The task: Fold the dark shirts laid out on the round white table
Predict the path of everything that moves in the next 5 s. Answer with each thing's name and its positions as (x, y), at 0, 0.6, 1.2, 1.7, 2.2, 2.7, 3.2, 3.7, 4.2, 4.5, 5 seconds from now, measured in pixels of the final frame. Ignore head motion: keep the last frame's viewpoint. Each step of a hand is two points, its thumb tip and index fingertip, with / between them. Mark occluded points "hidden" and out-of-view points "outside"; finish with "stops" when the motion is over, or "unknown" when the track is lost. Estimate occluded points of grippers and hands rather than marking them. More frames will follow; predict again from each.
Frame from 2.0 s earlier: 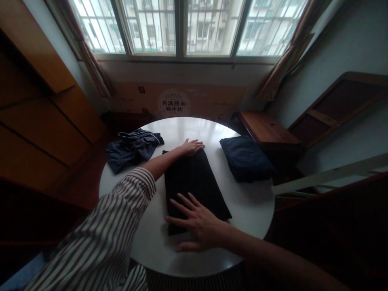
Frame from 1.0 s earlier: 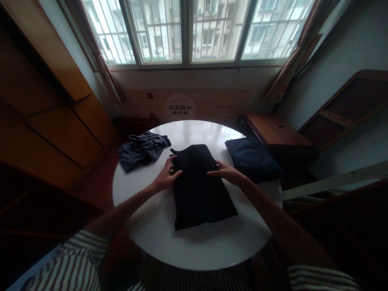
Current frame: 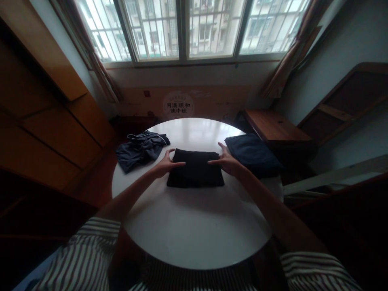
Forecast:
black folded shirt: (195, 168) (194, 165) (194, 166) (198, 153) (198, 172) stops
left hand: (185, 160)/(176, 150) (180, 158)/(175, 150) (184, 160)/(185, 152) (183, 147)/(184, 140) (170, 182)/(185, 177) (185, 161)/(183, 160) (183, 155)/(181, 158) (181, 155)/(180, 158) (182, 169)/(172, 165) (182, 171)/(174, 170) (184, 181)/(179, 164)
right hand: (206, 158)/(217, 143) (208, 155)/(215, 146) (203, 158)/(211, 152) (213, 155)/(211, 142) (225, 188)/(210, 179) (210, 156)/(211, 156) (219, 155)/(218, 155) (205, 166)/(204, 157) (205, 162)/(210, 159) (206, 162)/(209, 160) (209, 160)/(211, 152)

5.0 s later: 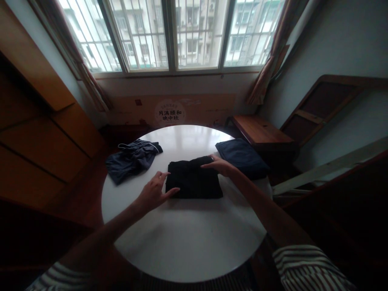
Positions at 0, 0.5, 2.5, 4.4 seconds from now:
black folded shirt: (193, 179) (196, 178) (239, 153) (239, 153)
navy polo shirt with white trim: (132, 159) (132, 159) (132, 159) (177, 193)
left hand: (178, 189)/(173, 173) (193, 173)/(199, 163) (193, 165)/(197, 163) (189, 186)/(189, 174)
right hand: (201, 166)/(203, 159) (203, 167)/(203, 147) (201, 148)/(201, 149) (198, 171)/(195, 169)

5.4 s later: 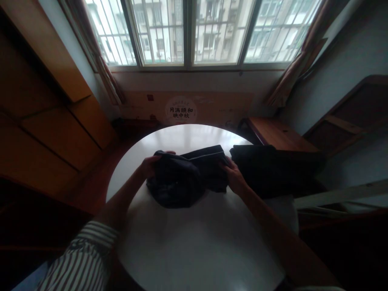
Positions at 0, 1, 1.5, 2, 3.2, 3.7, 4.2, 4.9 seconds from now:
navy polo shirt with white trim: (183, 178) (191, 204) (182, 185) (205, 192) (189, 167) (189, 178) (187, 182) (187, 187)
left hand: (161, 159)/(172, 163) (190, 176)/(189, 176) (184, 172)/(183, 162) (148, 179)/(150, 174) (183, 172)/(175, 182) (149, 159)/(149, 162) (139, 185)/(139, 177) (185, 152)/(185, 146)
right hand: (216, 163)/(215, 158) (207, 174)/(207, 165) unknown

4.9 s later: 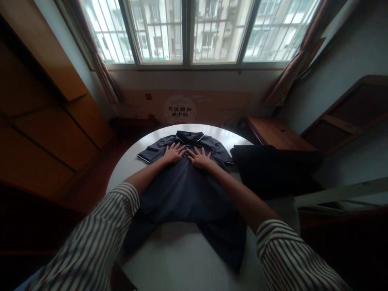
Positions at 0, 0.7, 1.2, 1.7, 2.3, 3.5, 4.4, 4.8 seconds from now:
navy polo shirt with white trim: (187, 188) (189, 175) (189, 173) (184, 192) (190, 189) (185, 191) stops
left hand: (185, 152)/(185, 146) (185, 145)/(186, 140) (153, 225)/(164, 217) unknown
right hand: (188, 160)/(189, 153) (198, 199)/(198, 197) (236, 222)/(216, 211) (245, 236)/(229, 229) (179, 172)/(177, 162) outside/(149, 265) (146, 268)/(132, 242) (203, 150)/(203, 154)

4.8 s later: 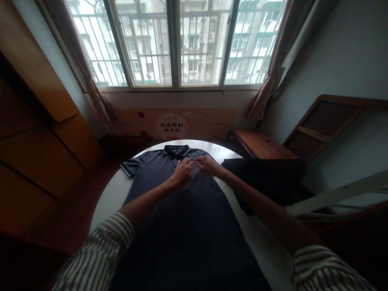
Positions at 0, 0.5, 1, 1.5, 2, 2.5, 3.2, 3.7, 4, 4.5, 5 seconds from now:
left hand: (191, 169)/(192, 163) (211, 190)/(211, 177) (177, 162)/(179, 161) (163, 156)/(160, 151) (141, 160)/(139, 157) (127, 161)/(126, 160) (160, 161)/(156, 156) (177, 163)/(178, 159) (205, 181)/(204, 172) (205, 183)/(205, 174) (205, 184)/(206, 175)
right hand: (195, 166)/(195, 170) (211, 157)/(214, 156) (193, 155)/(193, 152) (184, 155)/(186, 150) (143, 289)/(132, 249) unknown

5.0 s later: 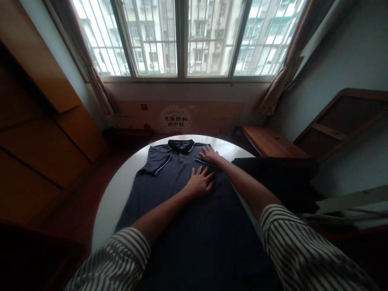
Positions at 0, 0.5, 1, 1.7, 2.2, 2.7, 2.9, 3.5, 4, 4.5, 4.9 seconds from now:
navy polo shirt with white trim: (187, 205) (187, 207) (187, 207) (186, 208) (186, 214) (187, 193) (184, 177) (186, 175) (184, 175) (184, 174) (184, 184)
left hand: (214, 183)/(215, 173) (213, 182)/(213, 176) (210, 200)/(213, 198) outside/(115, 282) outside (120, 165)/(123, 162) (141, 149)/(140, 153) (163, 149)/(164, 148) (164, 155)/(163, 148) (145, 196)/(156, 192) (134, 218)/(149, 213)

